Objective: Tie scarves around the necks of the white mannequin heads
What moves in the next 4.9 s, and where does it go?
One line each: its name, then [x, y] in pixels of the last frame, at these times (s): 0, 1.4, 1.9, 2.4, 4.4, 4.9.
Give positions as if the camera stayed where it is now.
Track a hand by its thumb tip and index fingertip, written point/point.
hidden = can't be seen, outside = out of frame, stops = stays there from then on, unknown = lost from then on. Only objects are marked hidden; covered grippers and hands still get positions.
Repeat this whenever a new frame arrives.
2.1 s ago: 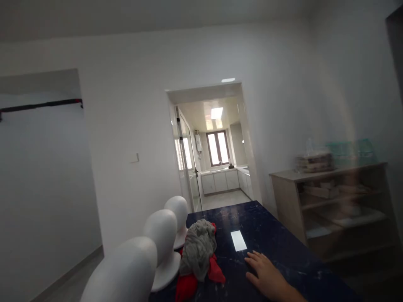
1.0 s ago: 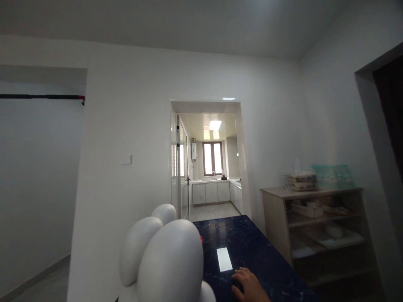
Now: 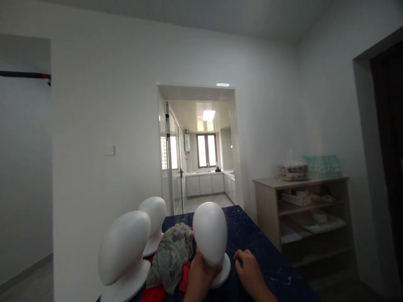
grey scarf: [172, 255] [172, 255] [172, 255] [174, 247] outside [226, 296]
left hand: [216, 269]/[206, 248] [211, 278]/[205, 253] [184, 267]/[183, 251] [160, 274]/[166, 266] unknown
right hand: [239, 260]/[234, 263] [229, 287]/[223, 265] [235, 262]/[233, 261] [237, 259]/[236, 263] outside/[253, 301] unknown

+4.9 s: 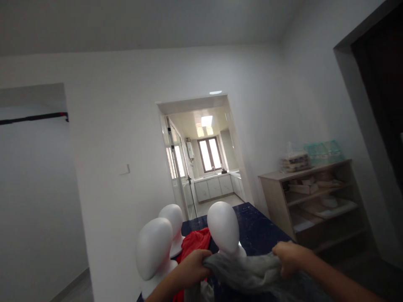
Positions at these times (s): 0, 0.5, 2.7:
grey scarf: [244, 272] [227, 264] [221, 259]
left hand: [211, 274]/[216, 272] [208, 287]/[219, 279] [211, 249]/[215, 246]

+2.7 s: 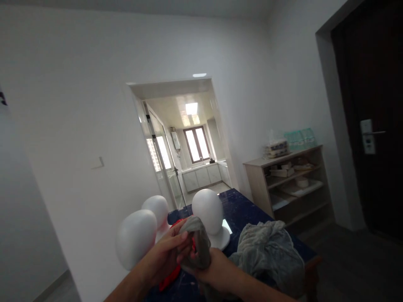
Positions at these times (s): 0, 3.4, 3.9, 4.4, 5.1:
grey scarf: [199, 243] hidden [220, 242] [218, 241] [215, 240]

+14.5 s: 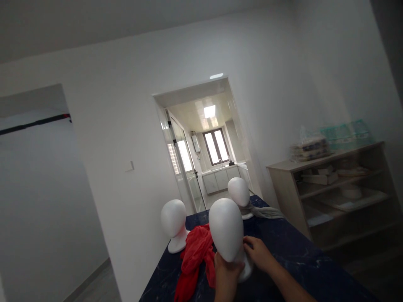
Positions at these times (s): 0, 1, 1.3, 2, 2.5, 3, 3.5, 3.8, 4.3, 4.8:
red scarf: [200, 248] [194, 244] [193, 238] [189, 212] [195, 193] [201, 216] [224, 200] [221, 195] [222, 188] [207, 223]
left hand: [237, 266]/[225, 249] [178, 238]/[179, 242] unknown
right hand: [244, 245]/[238, 244] [254, 241]/[251, 241] [256, 239]/[253, 237] [219, 212]/[224, 194] [196, 229]/[192, 219] [194, 287]/[188, 274] [267, 207]/[267, 210] [266, 190]/[268, 198] [255, 187]/[256, 191] unknown

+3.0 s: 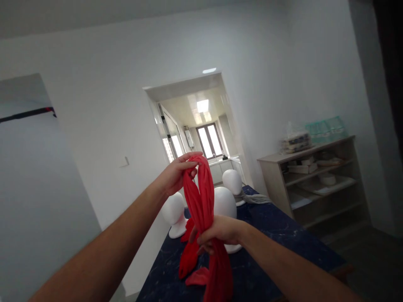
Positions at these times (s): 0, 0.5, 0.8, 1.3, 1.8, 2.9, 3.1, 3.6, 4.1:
red scarf: [203, 197] [220, 186] [217, 182] [217, 178] [204, 208] [223, 241] [225, 241] stops
left hand: [198, 165]/[202, 154] [187, 193]/[196, 180] [185, 190]/[189, 190] [190, 191]/[195, 187] [193, 213]/[198, 211] [229, 244]/[232, 241] [228, 244]/[233, 240] [231, 239]/[233, 239] [229, 240]/[231, 235]
right hand: [200, 247]/[194, 241] [256, 189]/[256, 192] [256, 177]/[257, 183] [246, 176]/[248, 179] unknown

